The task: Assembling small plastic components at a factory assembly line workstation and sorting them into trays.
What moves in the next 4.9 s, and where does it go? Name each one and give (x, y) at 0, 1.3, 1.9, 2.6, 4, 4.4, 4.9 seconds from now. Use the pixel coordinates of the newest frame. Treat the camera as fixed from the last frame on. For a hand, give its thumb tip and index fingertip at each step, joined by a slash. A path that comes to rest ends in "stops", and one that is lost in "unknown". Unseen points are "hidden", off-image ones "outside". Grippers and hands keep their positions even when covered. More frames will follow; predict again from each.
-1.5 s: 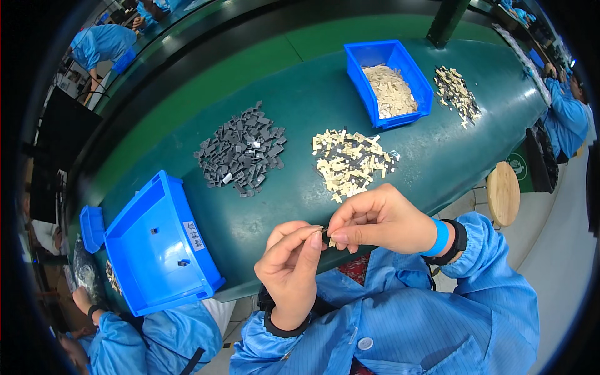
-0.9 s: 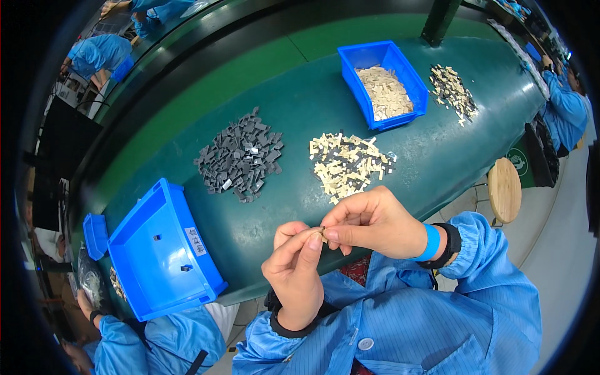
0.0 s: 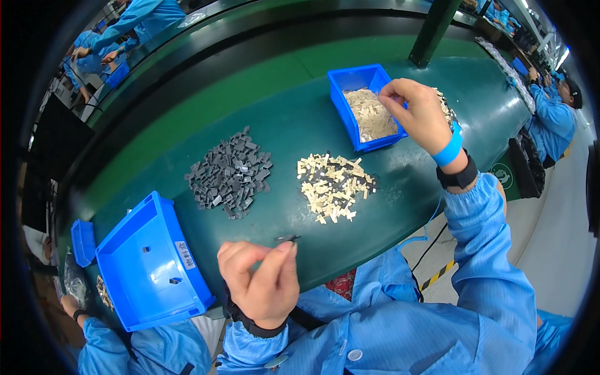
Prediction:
small dark gray plastic part: hidden hidden (300, 222) (318, 266) (317, 258) (320, 259) (321, 256)
thin black adhesive flex strip: (292, 239) (331, 180) (327, 192) (324, 260) (320, 248) (326, 248) (325, 247)
left hand: (287, 247)/(283, 244) (263, 190)/(255, 186) (293, 224)/(294, 215) (320, 275)/(323, 250) (321, 267)/(315, 246) stops
right hand: (388, 98)/(388, 95) (343, 183)/(344, 181) (339, 222)/(334, 190) (331, 273)/(329, 249) (328, 254)/(332, 247) (330, 253)/(337, 242) (333, 248)/(331, 246)

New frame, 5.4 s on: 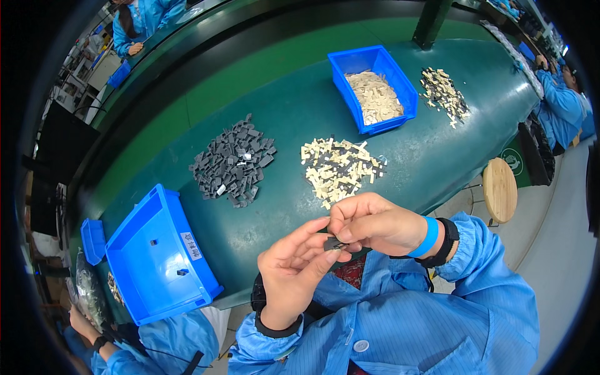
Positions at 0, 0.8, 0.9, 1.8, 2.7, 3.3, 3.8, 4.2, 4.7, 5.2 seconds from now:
small dark gray plastic part: (333, 244) (350, 238) (353, 238) (160, 261) stops
thin black adhesive flex strip: (336, 242) (352, 235) (355, 235) hidden hidden hidden hidden hidden hidden hidden
thin black adhesive flex strip: hidden hidden hidden hidden (316, 219) (320, 236) (327, 233) (322, 234) (319, 232) (313, 230)
cream backing paper scrap: hidden hidden hidden hidden (316, 219) (320, 236) (327, 233) (322, 234) (320, 232) (327, 218)
left hand: (334, 255)/(328, 220) (336, 246)/(342, 226) (337, 247)/(345, 228) (165, 276)/(150, 263) (321, 229)/(322, 210) (314, 235)/(331, 236) (322, 239)/(332, 229) (325, 241)/(332, 232) (320, 240)/(323, 229) (309, 240)/(317, 232)
right hand: (340, 232)/(338, 238) (357, 234)/(359, 236) (357, 237)/(362, 237) (375, 227)/(370, 215) (335, 226)/(326, 212) (332, 239)/(334, 229) (328, 231)/(330, 227) (328, 230)/(332, 225) (333, 237)/(326, 225) (337, 212)/(333, 212)

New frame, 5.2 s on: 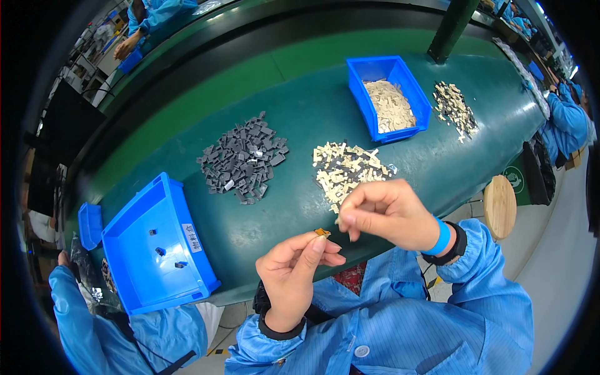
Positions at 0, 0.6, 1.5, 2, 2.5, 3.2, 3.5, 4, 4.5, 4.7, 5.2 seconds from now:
small dark gray plastic part: hidden hidden hidden hidden hidden hidden hidden hidden hidden (278, 194) (331, 262)
thin black adhesive flex strip: (322, 232) (323, 233) (326, 227) (276, 220) (326, 234) (357, 153) (362, 159) (370, 168) (377, 176) (384, 191) (334, 247)
cream backing paper scrap: (337, 221) (332, 240) (332, 236) hidden hidden hidden hidden hidden hidden hidden hidden
left hand: (318, 242)/(326, 234) (321, 241)/(323, 230) (309, 233)/(321, 226) (272, 231)/(270, 223) (319, 251)/(332, 246) (293, 183)/(279, 160) (268, 173)/(267, 167) (273, 160)/(268, 162) (258, 157)/(249, 146) (272, 208)/(264, 169) (311, 269)/(333, 244)
right hand: (348, 216)/(344, 216) (338, 237)/(333, 235) (339, 226)/(332, 226) (402, 88)/(404, 88) (348, 213)/(344, 207) (370, 158)/(371, 157) (371, 171)/(370, 168) (387, 171)/(386, 172) (385, 180)/(386, 179) (391, 196)/(394, 193) (343, 270)/(346, 245)

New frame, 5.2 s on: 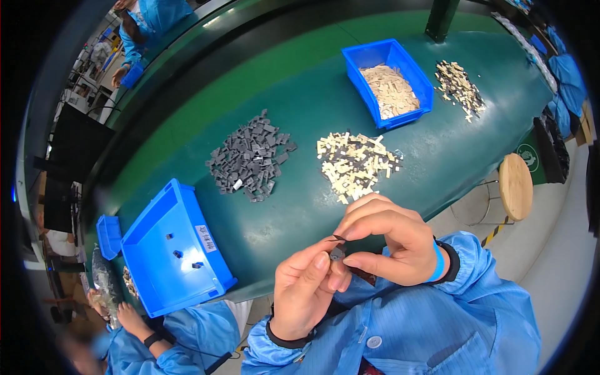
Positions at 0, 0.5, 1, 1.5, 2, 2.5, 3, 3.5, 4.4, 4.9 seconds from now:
small dark gray plastic part: (337, 254) (330, 254) (333, 249) (333, 248) (332, 250) (336, 250) (336, 253) (335, 243) (172, 266) hidden
thin black adhesive flex strip: (337, 239) (344, 242) (334, 241) (332, 240) (333, 244) (338, 242) (341, 252) (337, 240) hidden hidden
left hand: (317, 261)/(338, 236) (330, 267)/(326, 239) (330, 262)/(325, 241) (331, 260)/(325, 239) (333, 262)/(328, 243) (335, 265)/(330, 244) (338, 262)/(328, 226) (331, 256)/(329, 231) (177, 269)/(164, 264) (162, 258)/(133, 241)
right hand: (348, 261)/(348, 236) (349, 254)/(347, 236) (345, 246)/(346, 244) (340, 249)/(344, 246) (339, 252)/(346, 246) (342, 249)/(345, 240) (345, 248)/(349, 250) (345, 239)/(343, 245) (415, 179)/(427, 181) (437, 153)/(449, 154)

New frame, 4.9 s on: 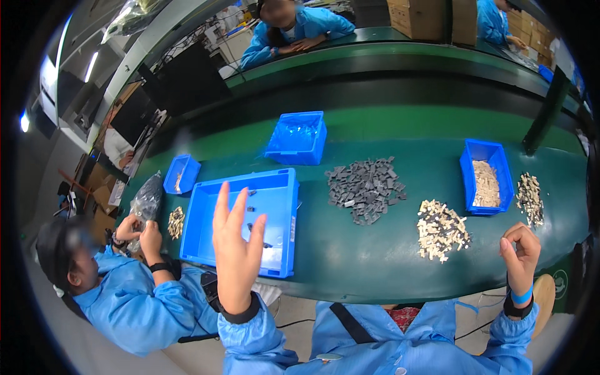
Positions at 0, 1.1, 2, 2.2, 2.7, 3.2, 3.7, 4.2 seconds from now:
small blue plastic bin: (298, 139) (299, 128) (521, 198) (555, 199) hidden hidden hidden hidden
bunch of blue film scraps: (295, 134) (298, 123) (520, 200) (556, 201) hidden hidden hidden hidden
left hand: (264, 217)/(246, 188) (302, 144)/(301, 143) (483, 257)/(495, 255) (531, 246)/(540, 243) unknown
right hand: (502, 243)/(509, 247) (531, 269)/(534, 275) (528, 269)/(539, 252) (560, 268)/(568, 254) unknown

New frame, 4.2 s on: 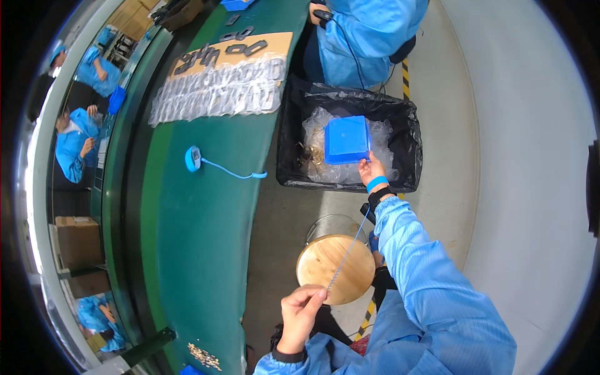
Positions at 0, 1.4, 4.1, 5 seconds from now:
small blue plastic bin: (347, 140) (333, 144) (310, 162) (312, 150)
bunch of blue film scraps: hidden (352, 143) hidden (332, 154)
left hand: (322, 292)/(326, 292) (325, 141)/(330, 144) (301, 158)/(300, 161) (309, 146)/(305, 149)
right hand: (368, 150)/(366, 153) (329, 139)/(322, 131) (322, 143)/(311, 146) (330, 160)/(333, 167)

